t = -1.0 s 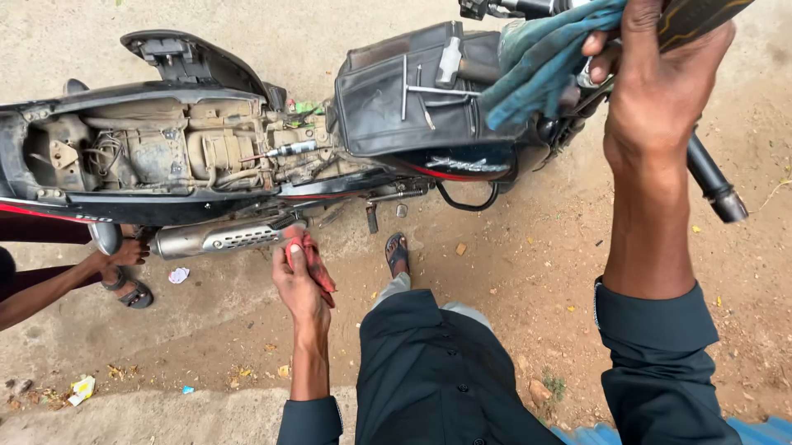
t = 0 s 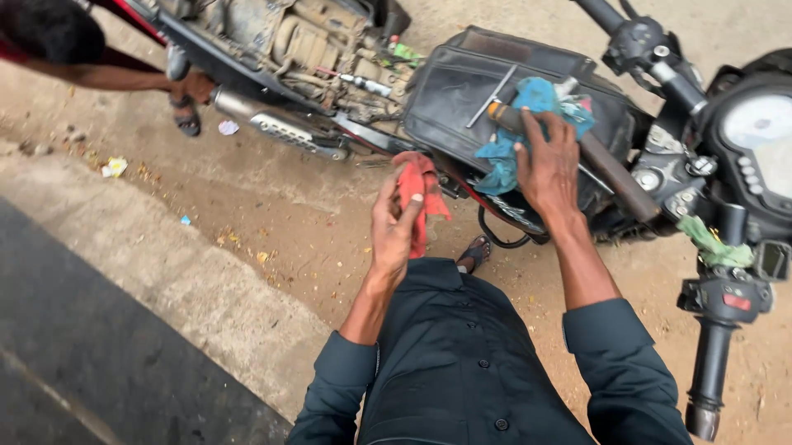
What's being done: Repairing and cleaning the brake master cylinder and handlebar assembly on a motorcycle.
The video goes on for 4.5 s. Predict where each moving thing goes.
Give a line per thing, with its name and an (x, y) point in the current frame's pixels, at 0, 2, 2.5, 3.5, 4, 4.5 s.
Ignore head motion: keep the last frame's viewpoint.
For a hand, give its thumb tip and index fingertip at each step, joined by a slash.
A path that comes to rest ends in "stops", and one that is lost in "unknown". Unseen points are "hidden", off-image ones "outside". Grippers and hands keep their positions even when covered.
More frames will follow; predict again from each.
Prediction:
red cloth rag: (418, 195) (453, 172) (391, 213) (508, 208) (553, 222) (582, 211)
blue rag bundled with hammer and screwdriver: (535, 130) (528, 221) stops
left hand: (418, 196)/(412, 165) (432, 195)/(427, 181) (465, 220)/(469, 204) (473, 270)/(494, 219) (554, 207)/(558, 197) (577, 217)/(578, 193)

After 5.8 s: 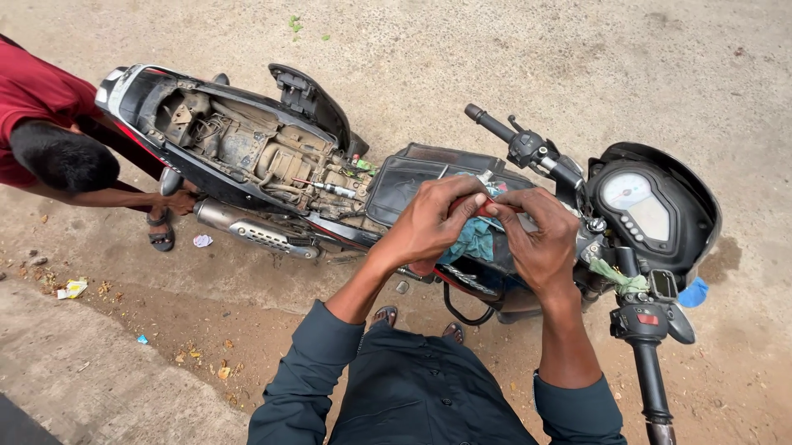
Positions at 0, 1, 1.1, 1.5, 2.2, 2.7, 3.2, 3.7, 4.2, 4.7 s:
red cloth rag: (480, 210) (478, 240) (484, 247) (495, 253) (505, 272) (520, 275) (558, 267) (555, 269) (539, 284) (451, 252)
left hand: (483, 200)/(484, 199) (483, 233)/(478, 228) (487, 232)/(482, 232) (512, 240)/(493, 248) (525, 234)/(510, 240) (535, 224)/(518, 232) (564, 265)/(557, 264) (561, 259)/(553, 262) (558, 253)/(535, 259) (538, 263)/(525, 261)
right hand: (488, 205)/(494, 196) (493, 229)/(492, 216) (499, 239)/(493, 221) (514, 251)/(509, 245) (526, 267)/(526, 262) (542, 266)/(544, 275) (601, 264)/(596, 266) (578, 265)/(583, 264) (550, 268)/(560, 252) (529, 278)/(531, 270)

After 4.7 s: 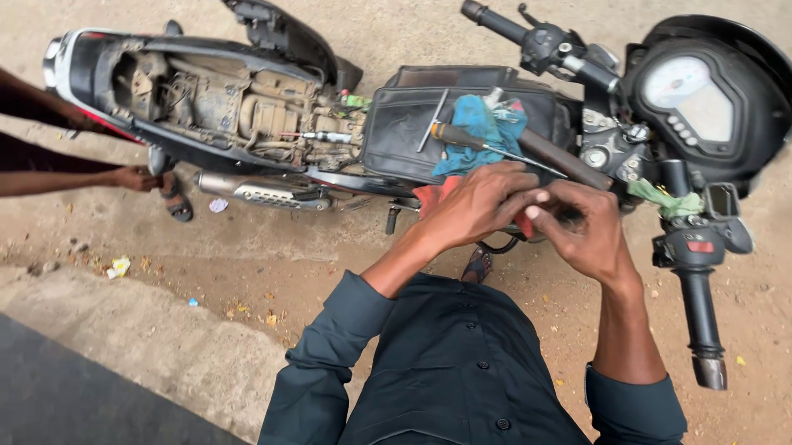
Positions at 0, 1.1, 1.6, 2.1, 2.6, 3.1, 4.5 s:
red cloth rag: (441, 198) (312, 283) (292, 288) (328, 270) (344, 278) (356, 273) (352, 151)
left hand: (538, 196)/(524, 194) (339, 224)/(353, 230) (337, 261)/(333, 255) (325, 262)/(326, 254) (337, 276)/(334, 277) (314, 296)/(332, 270) (334, 78)/(344, 93)
right hand: (531, 212)/(533, 202) (365, 233)/(354, 217) (344, 247)/(354, 239) (328, 259)/(331, 246) (356, 258)/(349, 245) (376, 224)/(365, 215) (420, 101)/(429, 125)

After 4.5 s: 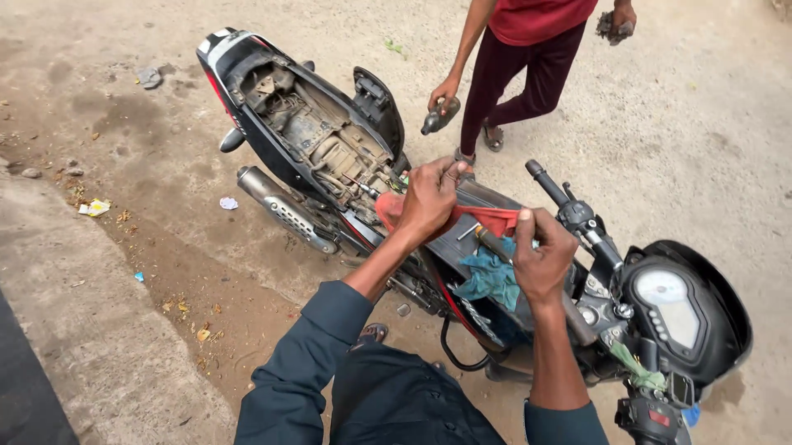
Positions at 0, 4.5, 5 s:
red cloth rag: (445, 218) (510, 243) (266, 166)
thin red cloth strip: hidden (621, 236) (693, 362)
left hand: (463, 165)/(461, 178) (484, 167)/(473, 220) (204, 54)/(209, 128)
right hand: (519, 216)/(513, 234) outside unknown

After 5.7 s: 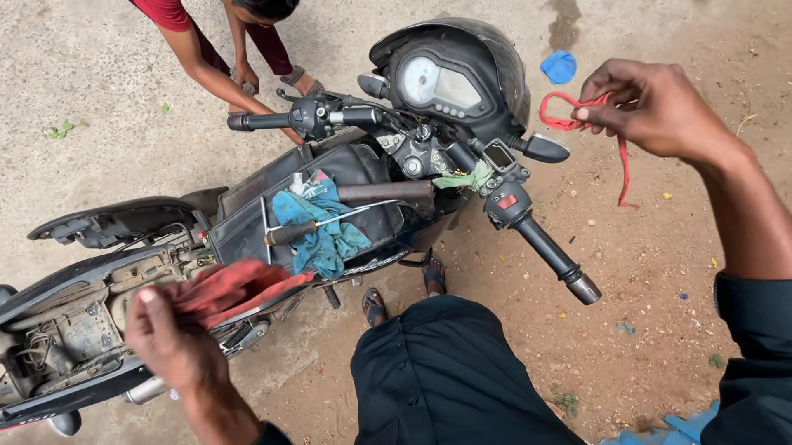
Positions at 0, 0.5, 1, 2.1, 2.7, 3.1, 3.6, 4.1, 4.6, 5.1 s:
red cloth rag: (235, 290) (352, 218) (356, 199) (356, 199) (356, 199) (356, 199) (356, 199) (356, 199) (340, 215) hidden
thin red cloth strip: (588, 120) (547, 113) (531, 115) (552, 130) (550, 123) (551, 117) (556, 122) (537, 131) (532, 133) (528, 135)
left hand: (148, 298)/(176, 305) (333, 186)/(307, 193) (414, 150)/(401, 148) (530, 130)/(532, 120) (526, 131)/(529, 117) (520, 130)/(519, 120) (502, 143)/(495, 142) (430, 221)/(425, 217) (339, 239)/(325, 220) unknown
right hand: (586, 116)/(586, 95) (561, 111)/(556, 101) (542, 124)/(544, 115) (557, 138)/(562, 120) (551, 130)/(549, 117) (558, 122)/(551, 110) (564, 130)/(560, 117) (545, 134)/(539, 125) stops

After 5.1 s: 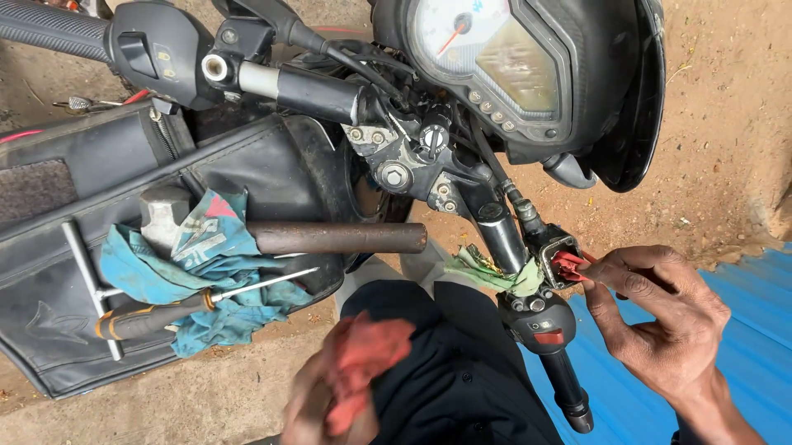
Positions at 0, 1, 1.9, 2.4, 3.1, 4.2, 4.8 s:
red cloth rag: hidden hidden (476, 269) (471, 292) (470, 313) (468, 322) (464, 316)
thin red cloth strip: (572, 265) (578, 280) (567, 274) (568, 305) (563, 332) (561, 343) (564, 339)
right hand: (593, 281)/(591, 270) (588, 299)/(589, 280) (588, 292)/(581, 275) (589, 317)/(591, 306) (568, 342)/(569, 318) (583, 353)/(568, 332) (576, 354)/(576, 336)

